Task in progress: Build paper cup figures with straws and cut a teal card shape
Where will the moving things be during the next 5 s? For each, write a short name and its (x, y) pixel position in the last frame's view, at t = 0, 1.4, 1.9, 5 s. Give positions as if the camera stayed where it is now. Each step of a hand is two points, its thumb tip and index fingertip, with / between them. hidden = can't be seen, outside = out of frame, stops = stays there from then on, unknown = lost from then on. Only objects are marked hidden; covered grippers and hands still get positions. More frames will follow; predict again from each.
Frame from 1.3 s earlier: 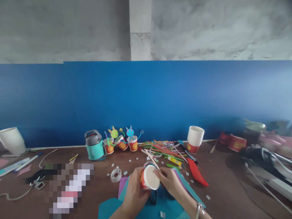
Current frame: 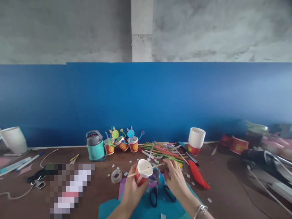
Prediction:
red and white paper cup: (144, 171) (137, 167) stops
wooden stick: (151, 167) (161, 194) (165, 168) (168, 170)
black-handled scissors: (160, 187) (160, 187) (160, 187) (153, 185)
left hand: (147, 178)/(142, 163) (141, 171)/(135, 164) (131, 162)/(137, 167) (134, 164)/(138, 164)
right hand: (168, 169)/(163, 160) (156, 209)/(146, 199) (166, 187)/(160, 172) (150, 177)/(144, 179)

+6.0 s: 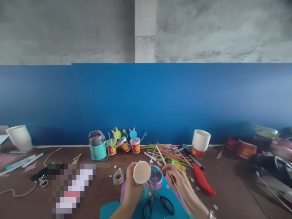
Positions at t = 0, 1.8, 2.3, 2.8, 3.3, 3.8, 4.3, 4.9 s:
red and white paper cup: (141, 173) (141, 172) (142, 177) (137, 169) (127, 164) (124, 164) (136, 168) (141, 171)
wooden stick: (166, 165) (156, 166) (152, 177) (148, 168) (149, 176) (183, 169) (161, 145) (166, 160)
left hand: (143, 179)/(136, 164) (144, 174)/(139, 165) (145, 180)/(142, 169) (142, 173)/(137, 163) (126, 163)/(130, 162) (123, 163)/(130, 163) (143, 173)/(137, 163) (141, 174)/(136, 164)
right hand: (168, 169)/(164, 170) (152, 166)/(152, 173) (148, 176)/(146, 182) (152, 172)/(147, 163) (155, 180)/(161, 194) (178, 164)/(177, 173) (168, 157)/(163, 158) (169, 159)/(167, 162)

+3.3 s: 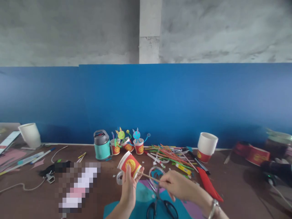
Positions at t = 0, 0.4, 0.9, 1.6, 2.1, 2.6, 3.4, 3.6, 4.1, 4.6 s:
red and white paper cup: (130, 165) (128, 165) (140, 170) (144, 173) (145, 174) (150, 180) (150, 182) (150, 180) (142, 173) (142, 170)
wooden stick: (153, 179) (189, 173) (166, 147) (172, 164) (164, 170) (161, 175) (159, 175) (161, 170) (182, 152) (168, 164)
left hand: (130, 164)/(133, 163) (126, 164)/(133, 164) (147, 175)/(141, 165) (144, 176)/(139, 165) (145, 177)/(141, 166) (152, 184)/(145, 171) (155, 186)/(147, 171) (152, 182)/(145, 169) (147, 177)/(138, 165) (146, 175)/(139, 165)
right hand: (159, 183)/(165, 197) (183, 168)/(181, 177) (172, 160)/(168, 161) (175, 162)/(172, 165) (170, 165)/(167, 172) (161, 170)/(161, 180) (157, 173)/(155, 178) (166, 165)/(164, 172) (208, 144)/(201, 147) (179, 165)/(173, 167)

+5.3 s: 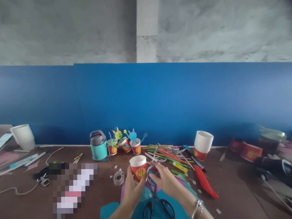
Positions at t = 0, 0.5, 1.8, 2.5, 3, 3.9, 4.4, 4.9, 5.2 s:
bunch of green, red and orange straws: hidden hidden (143, 183) (144, 182) (149, 184) (149, 194) (156, 198) stops
left hand: (143, 173)/(136, 164) (143, 175)/(135, 162) (141, 187)/(143, 177) (138, 182)/(147, 183) (143, 178)/(144, 177) (146, 176)/(152, 183) (156, 183)/(158, 194) (157, 185)/(162, 194) (158, 186)/(163, 198)
right hand: (152, 175)/(149, 164) (148, 174)/(148, 161) (149, 190)/(144, 189) (171, 168)/(165, 168) (151, 189)/(144, 186) (166, 182)/(155, 178) (152, 179)/(153, 185) (152, 180)/(152, 188) (153, 183)/(152, 188)

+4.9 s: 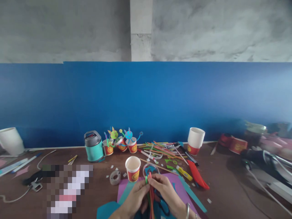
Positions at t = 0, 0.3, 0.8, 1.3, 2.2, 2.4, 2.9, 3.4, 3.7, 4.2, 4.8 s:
bunch of green, red and orange straws: (151, 195) (152, 195) (154, 195) (153, 197) (152, 192) (146, 191) (144, 191) (142, 195) (140, 191) (144, 196) (147, 198)
left hand: (153, 182)/(158, 189) (154, 182)/(159, 194) (153, 180)/(158, 184) (154, 183)/(161, 189) (143, 173)/(146, 175) (144, 173)/(144, 173) (147, 175)/(147, 180) (146, 174)/(146, 181) (139, 170)/(138, 178) (141, 171)/(146, 175) (152, 179)/(152, 190)
right hand: (148, 177)/(148, 184) (149, 179)/(148, 185) (149, 180)/(146, 186) (149, 176)/(143, 179) (148, 178)/(150, 184) (148, 179)/(150, 184) (146, 181)/(148, 190) (146, 181)/(147, 187) (160, 177)/(159, 175) (166, 159)/(164, 166) (151, 179)/(153, 189)

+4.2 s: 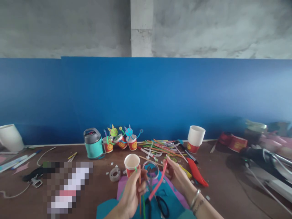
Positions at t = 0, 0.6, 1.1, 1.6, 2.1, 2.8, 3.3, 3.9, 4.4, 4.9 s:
bunch of green, red and orange straws: (143, 192) (146, 195) (147, 192) (149, 194) (151, 195) (152, 195) (149, 192) (147, 192) (148, 191) (153, 188)
left hand: (141, 168)/(146, 173) (152, 176)/(152, 187) (151, 176)/(150, 181) (153, 178)/(155, 180) (155, 183)/(161, 190) (155, 185)/(160, 187) (154, 184)/(156, 184) (153, 182)/(154, 182) (154, 184)/(155, 186) (157, 187)/(159, 189)
right hand: (165, 157)/(164, 163) (151, 176)/(153, 185) (160, 160)/(165, 174) (149, 174)/(147, 176) (149, 176)/(148, 183) (150, 174)/(152, 181) (157, 164)/(161, 180) (158, 161)/(163, 179) (153, 171)/(147, 175) (150, 161)/(149, 161)

